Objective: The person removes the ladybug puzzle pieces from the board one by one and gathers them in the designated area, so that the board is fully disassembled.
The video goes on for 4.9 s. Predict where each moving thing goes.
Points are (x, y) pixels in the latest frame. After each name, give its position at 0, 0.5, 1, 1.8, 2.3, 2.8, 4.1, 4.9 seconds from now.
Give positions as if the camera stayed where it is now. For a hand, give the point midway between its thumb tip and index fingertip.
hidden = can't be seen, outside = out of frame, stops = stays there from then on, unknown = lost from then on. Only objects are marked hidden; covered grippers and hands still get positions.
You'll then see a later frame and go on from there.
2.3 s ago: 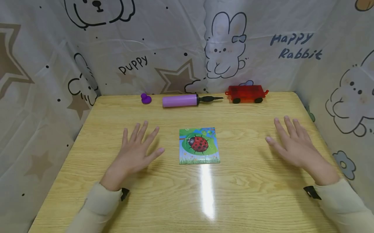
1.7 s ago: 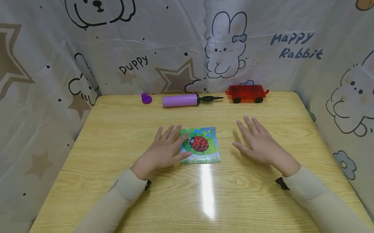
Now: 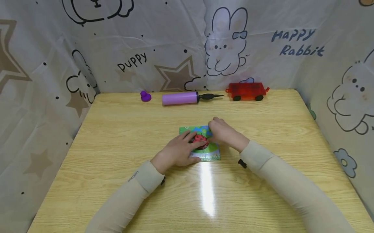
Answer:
blue and green corner puzzle piece: (209, 131) (208, 131) (208, 131) (208, 130) (228, 126) (258, 121) (264, 122) (263, 124)
right hand: (209, 137) (208, 134) (209, 134) (209, 128) (228, 124) (256, 119) (263, 121) (261, 122)

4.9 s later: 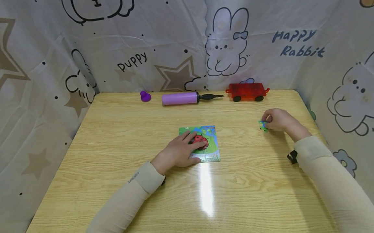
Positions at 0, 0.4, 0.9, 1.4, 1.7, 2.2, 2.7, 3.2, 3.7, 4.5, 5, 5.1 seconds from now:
blue, green and red edge puzzle piece: (198, 131) (198, 131) (198, 131) (198, 131) (198, 131) (198, 131) (198, 131) (198, 131) (196, 131) (224, 127) (239, 125) (241, 125)
right hand: (261, 123) (248, 120) (225, 125) (205, 132) (202, 135) (200, 139) (200, 138) (199, 133) (197, 130) (225, 125) (238, 123) (240, 123)

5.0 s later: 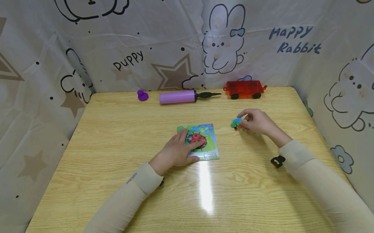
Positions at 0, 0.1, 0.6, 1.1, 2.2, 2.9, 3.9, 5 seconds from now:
right hand: (236, 121) (238, 121) (242, 122) (243, 124) (229, 122) (198, 129) (188, 134) (188, 133)

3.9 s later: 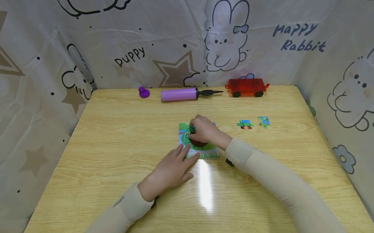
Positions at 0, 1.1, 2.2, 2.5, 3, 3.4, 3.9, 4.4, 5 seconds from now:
green corner puzzle piece with blue stripe: (186, 129) (186, 129) (192, 127) (202, 123) (221, 119) (226, 121) stops
right hand: (189, 132) (189, 131) (190, 124) (199, 121) (218, 117) (223, 120) (223, 121) (223, 121) (208, 132)

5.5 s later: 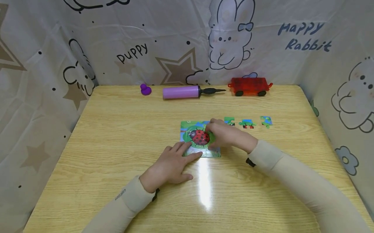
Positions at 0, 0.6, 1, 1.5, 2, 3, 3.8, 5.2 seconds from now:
red and light green edge puzzle piece: (209, 138) (209, 138) (209, 137) (209, 137) (208, 137) (204, 136) (257, 135) (267, 136)
right hand: (206, 141) (207, 140) (207, 140) (207, 140) (207, 140) (204, 136) (253, 134) (262, 136)

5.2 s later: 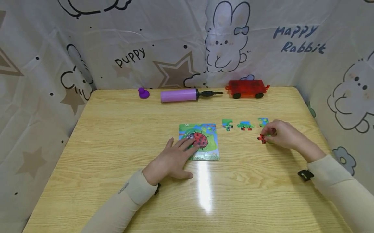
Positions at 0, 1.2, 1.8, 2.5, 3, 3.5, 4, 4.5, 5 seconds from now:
red black-spotted puzzle piece: (199, 140) (199, 140) (198, 140) (198, 139) (197, 139) (199, 138) (221, 131) (244, 137) (249, 138)
right hand: (260, 137) (203, 137) (198, 141) (197, 140) (195, 139) (196, 133) (218, 128) (241, 135) (245, 135)

